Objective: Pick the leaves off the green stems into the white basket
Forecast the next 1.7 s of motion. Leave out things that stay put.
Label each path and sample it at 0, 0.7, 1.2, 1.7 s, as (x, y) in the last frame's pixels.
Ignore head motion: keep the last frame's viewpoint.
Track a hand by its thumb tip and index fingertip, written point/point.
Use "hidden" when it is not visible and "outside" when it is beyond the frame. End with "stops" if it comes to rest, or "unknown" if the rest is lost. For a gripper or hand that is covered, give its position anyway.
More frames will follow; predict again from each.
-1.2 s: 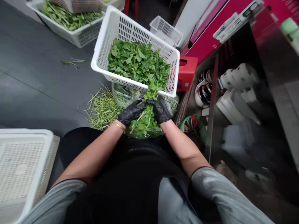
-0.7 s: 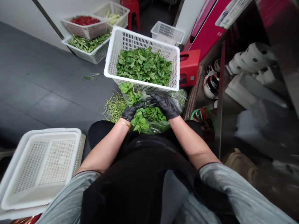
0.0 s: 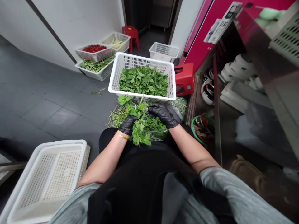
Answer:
bunch of leafy green stems: (138, 118) (135, 122) (131, 117) (119, 111)
left hand: (142, 117)/(140, 117) (140, 124)/(143, 120) (137, 118)/(139, 115) (127, 106)/(128, 108)
right hand: (150, 106)/(148, 107) (142, 108)/(142, 111) (146, 98)/(143, 100) (153, 84)/(150, 89)

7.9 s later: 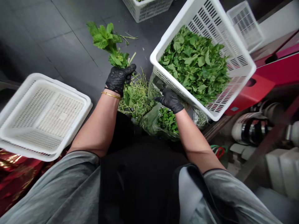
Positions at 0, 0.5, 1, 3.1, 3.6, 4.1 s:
bunch of leafy green stems: (117, 57) (134, 80) (146, 97) (144, 109) (155, 116) (145, 114)
left hand: (134, 62)/(132, 69) (148, 76)/(149, 78) (165, 99)/(161, 96) (159, 113)/(152, 112) (169, 111)/(160, 106) (158, 107)/(155, 106)
right hand: (154, 93)/(158, 91) (148, 104)/(155, 107) (151, 124)/(156, 123) (240, 84)/(226, 87) (172, 106)/(164, 106) (150, 120)/(156, 124)

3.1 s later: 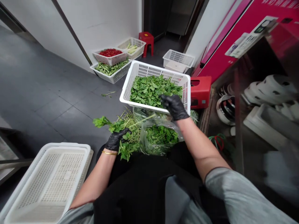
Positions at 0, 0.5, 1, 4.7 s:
bunch of leafy green stems: (121, 131) (130, 132) (125, 134) (123, 128)
left hand: (130, 129)/(129, 131) (137, 124)/(134, 125) (130, 125)/(131, 127) (135, 129)/(134, 129)
right hand: (159, 95)/(159, 98) (136, 121)/(135, 123) (130, 136)/(137, 138) (144, 118)/(145, 119)

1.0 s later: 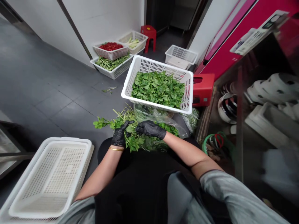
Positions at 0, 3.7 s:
left hand: (131, 121)/(132, 123) (136, 125)/(135, 125)
right hand: (131, 132)/(138, 134) (145, 114)/(146, 115)

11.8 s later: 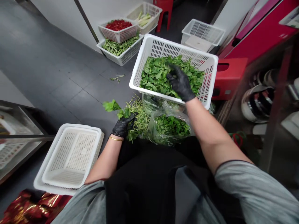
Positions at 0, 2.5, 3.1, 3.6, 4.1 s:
bunch of leafy green stems: (122, 114) (130, 122) (134, 117) (144, 118) (138, 128)
left hand: (135, 112)/(137, 114) (138, 119)/(137, 122) (138, 123)/(142, 117) (145, 123)/(142, 118) (140, 121)/(139, 121)
right hand: (164, 78)/(164, 78) (145, 135)/(145, 136) (142, 108)/(143, 106) (141, 119)/(139, 112) (146, 128)/(138, 126)

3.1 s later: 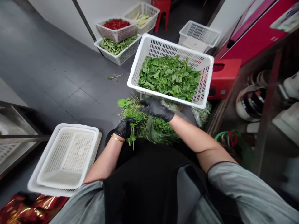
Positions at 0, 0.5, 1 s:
bunch of leafy green stems: (131, 115) (141, 116) (135, 126)
left hand: (135, 121)/(139, 115) (142, 121)/(139, 117) (137, 119)/(136, 120)
right hand: (139, 107)/(140, 104) (138, 117)/(137, 111) (143, 126)/(135, 124)

